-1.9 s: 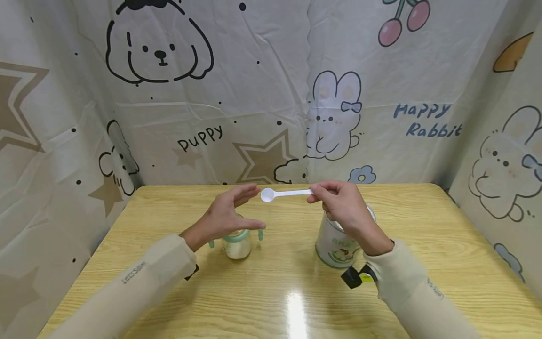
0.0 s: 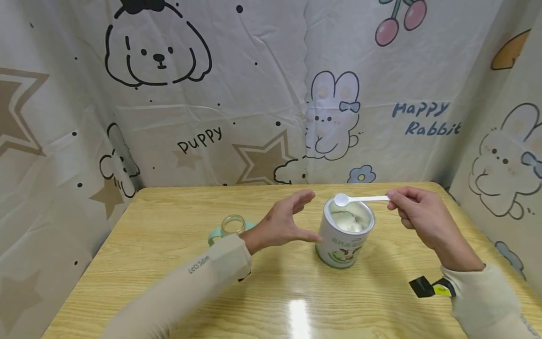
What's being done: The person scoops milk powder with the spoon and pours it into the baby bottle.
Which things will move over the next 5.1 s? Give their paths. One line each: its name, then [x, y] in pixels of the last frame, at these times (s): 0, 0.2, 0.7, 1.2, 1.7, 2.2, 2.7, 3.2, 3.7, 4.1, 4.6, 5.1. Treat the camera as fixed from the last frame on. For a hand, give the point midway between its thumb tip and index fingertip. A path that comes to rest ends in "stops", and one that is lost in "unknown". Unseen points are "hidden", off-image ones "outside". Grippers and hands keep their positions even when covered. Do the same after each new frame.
white plastic measuring spoon: [361, 199] [363, 201] [358, 209] [355, 212] [364, 223] [362, 222] [360, 211] [361, 210] [363, 206] [364, 198] [360, 193] [346, 188]
left hand: [316, 214] [321, 216] [334, 219] [337, 218] [337, 218] [337, 218] [336, 219] [337, 218] [332, 217] [323, 212] [313, 206] [299, 202]
right hand: [382, 196] [384, 198] [375, 201] [364, 204] [366, 217] [364, 214] [378, 202] [378, 200] [381, 195] [382, 190] [379, 185] [366, 179]

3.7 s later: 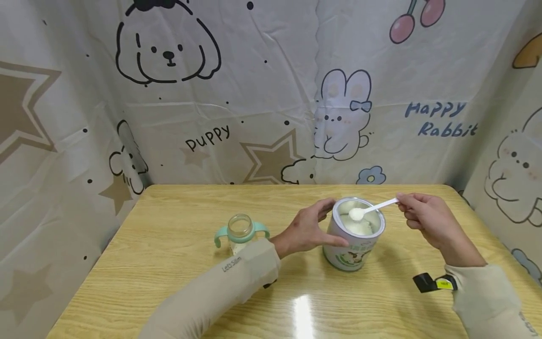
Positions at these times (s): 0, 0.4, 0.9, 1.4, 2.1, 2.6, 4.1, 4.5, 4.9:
white plastic measuring spoon: [373, 208] [374, 200] [371, 196] [356, 190] [332, 189] [314, 191] [260, 200] [256, 209] [253, 217]
left hand: [340, 219] [331, 214] [322, 208] [307, 203] [287, 201] [270, 201] [241, 212] [243, 219] [245, 223]
right hand: [392, 198] [393, 193] [391, 187] [377, 181] [353, 180] [333, 181] [281, 190] [275, 199] [271, 206]

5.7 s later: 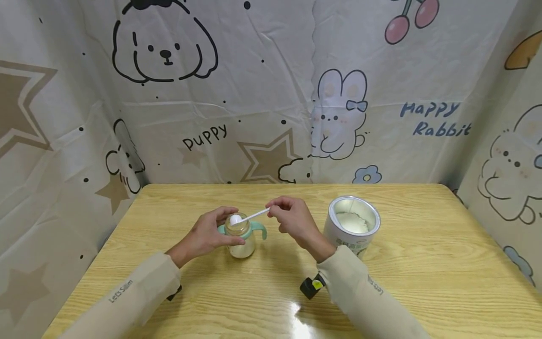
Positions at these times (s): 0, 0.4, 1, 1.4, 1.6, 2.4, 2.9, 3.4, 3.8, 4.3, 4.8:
white plastic measuring spoon: [252, 216] [251, 217] [250, 216] [251, 214] [253, 211] [269, 202] [286, 197] [302, 195] [312, 193] [325, 192] [339, 194]
left hand: [242, 224] [242, 224] [242, 224] [243, 223] [243, 220] [247, 213] [257, 209] [269, 206] [279, 206] [288, 205] [299, 207]
right hand: [268, 208] [267, 209] [268, 207] [270, 204] [274, 202] [289, 195] [307, 190] [323, 187] [334, 186] [347, 185] [361, 188]

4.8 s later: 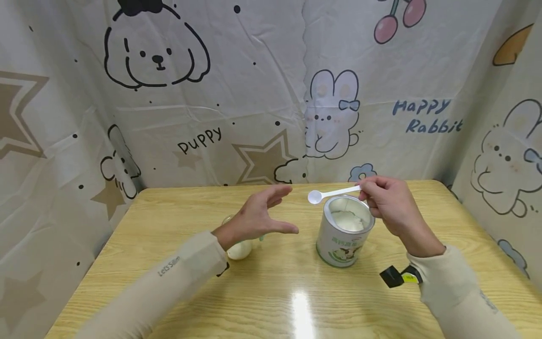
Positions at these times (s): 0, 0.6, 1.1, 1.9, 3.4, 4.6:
white plastic measuring spoon: [334, 193] [346, 196] [354, 198] [359, 206] [358, 213] [348, 213]
right hand: [355, 186] [368, 189] [375, 192] [378, 198] [363, 206] [351, 198]

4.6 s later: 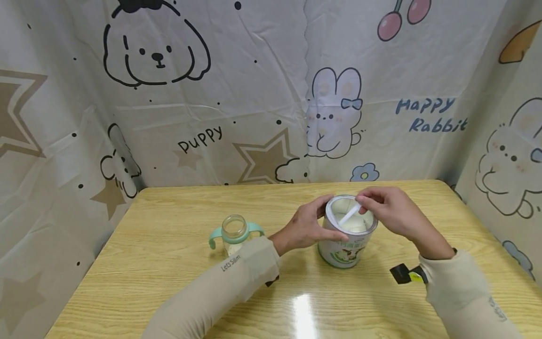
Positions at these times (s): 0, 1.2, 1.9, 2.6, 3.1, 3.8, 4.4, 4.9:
white plastic measuring spoon: [350, 214] [365, 209] [367, 203] [360, 199] [352, 195] [337, 192] [318, 193] [300, 193]
left hand: [342, 217] [341, 215] [339, 215] [314, 208] [301, 204] [278, 199] [260, 203] [244, 208]
right hand: [354, 198] [383, 201] [385, 195] [380, 191] [372, 186] [357, 183] [339, 183] [321, 182]

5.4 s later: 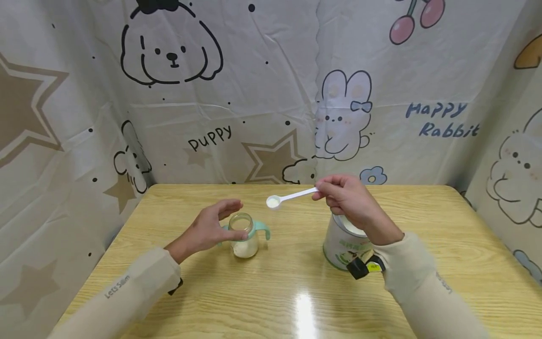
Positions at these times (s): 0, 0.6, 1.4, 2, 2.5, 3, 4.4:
white plastic measuring spoon: [291, 196] [273, 202] [258, 209] [255, 218] [253, 220] [253, 219] [273, 197]
right hand: [314, 187] [295, 194] [279, 206] [275, 214] [273, 218] [275, 219] [296, 192]

